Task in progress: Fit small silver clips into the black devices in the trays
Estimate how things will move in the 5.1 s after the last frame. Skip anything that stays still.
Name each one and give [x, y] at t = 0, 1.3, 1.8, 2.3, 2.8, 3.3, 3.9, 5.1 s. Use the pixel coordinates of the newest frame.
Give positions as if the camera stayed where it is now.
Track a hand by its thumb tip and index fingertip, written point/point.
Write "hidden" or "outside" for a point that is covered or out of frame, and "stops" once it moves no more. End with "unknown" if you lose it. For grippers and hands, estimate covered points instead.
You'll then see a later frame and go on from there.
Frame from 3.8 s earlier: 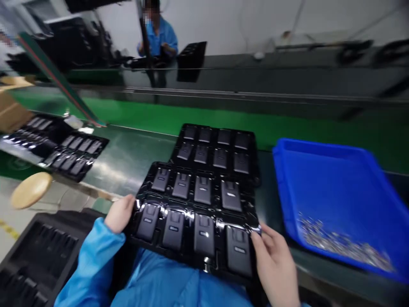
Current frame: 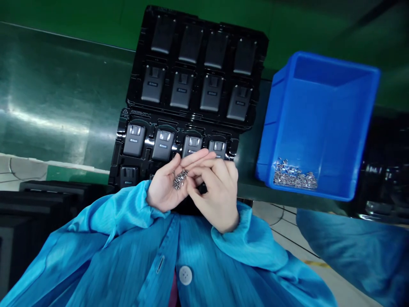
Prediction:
handful of small silver clips: [180, 179] [196, 175] [195, 178] [194, 180] [197, 179] [198, 179] [194, 179] [186, 187]
left hand: [180, 154]/[203, 150] [206, 162]/[216, 157] [198, 158]/[221, 157] [198, 160]/[213, 157] [205, 162]/[217, 160] [206, 162]/[217, 160] [199, 160]/[216, 159] [183, 157]/[203, 169]
right hand: [190, 176]/[189, 177] [230, 148]/[224, 142] [206, 168]/[202, 168] [202, 168]/[202, 171] [222, 139]/[220, 142] [215, 135]/[214, 139] [218, 152]/[208, 146] [187, 176]/[189, 180]

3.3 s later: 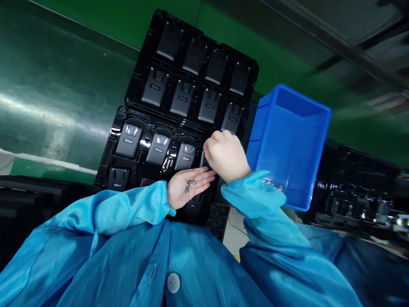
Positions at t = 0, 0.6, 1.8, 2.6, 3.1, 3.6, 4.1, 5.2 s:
handful of small silver clips: [190, 185] [186, 186] [179, 193] [172, 181] [169, 178] [169, 175] [171, 178] [168, 186]
left hand: [199, 170]/[209, 169] [192, 168]/[208, 167] [177, 163]/[197, 177] [165, 154]/[192, 161] [165, 152]/[188, 159] [168, 148]/[188, 157] [166, 152]/[189, 159] [160, 153]/[198, 163]
right hand: [209, 144]/[208, 148] [212, 162]/[203, 155] [181, 183]/[183, 187] [204, 147]/[201, 149] [199, 145]/[196, 147] [203, 150]/[196, 145] [203, 156]/[196, 147] [178, 178]/[175, 179]

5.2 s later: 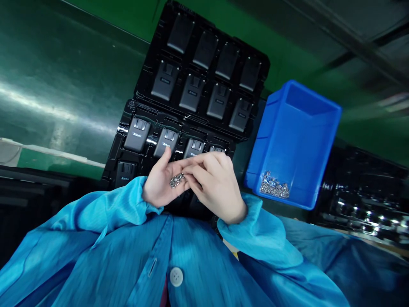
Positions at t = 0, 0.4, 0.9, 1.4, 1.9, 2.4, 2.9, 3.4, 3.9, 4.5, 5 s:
handful of small silver clips: [176, 180] [178, 185] [171, 186] [174, 182] [177, 180] [178, 178] [172, 177] [168, 179] [165, 177] [152, 167] [153, 167]
small silver clip: hidden hidden [190, 169] [191, 172] [196, 142] hidden hidden hidden hidden hidden hidden
left hand: [169, 147]/[208, 157] [174, 152]/[202, 160] [189, 168]/[197, 169] [192, 168]/[191, 171] [186, 166]/[196, 163] [186, 166]/[195, 161] [173, 154]/[194, 159] [165, 151]/[194, 159] [162, 150]/[187, 162] [153, 146]/[169, 145] [151, 144]/[170, 145]
right hand: [187, 172]/[184, 173] [185, 174]/[183, 179] [195, 167]/[195, 170] [195, 169]/[194, 171] [200, 140]/[199, 143] [194, 134]/[193, 139] [197, 149]/[190, 148] [175, 172]/[177, 176] [178, 172]/[177, 176] [181, 132]/[179, 136] [182, 143]/[175, 138]

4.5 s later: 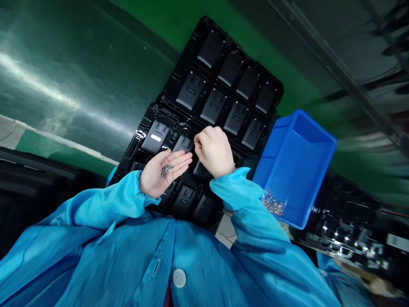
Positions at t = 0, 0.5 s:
right hand: [199, 140]/[195, 143] [200, 152]/[192, 145]

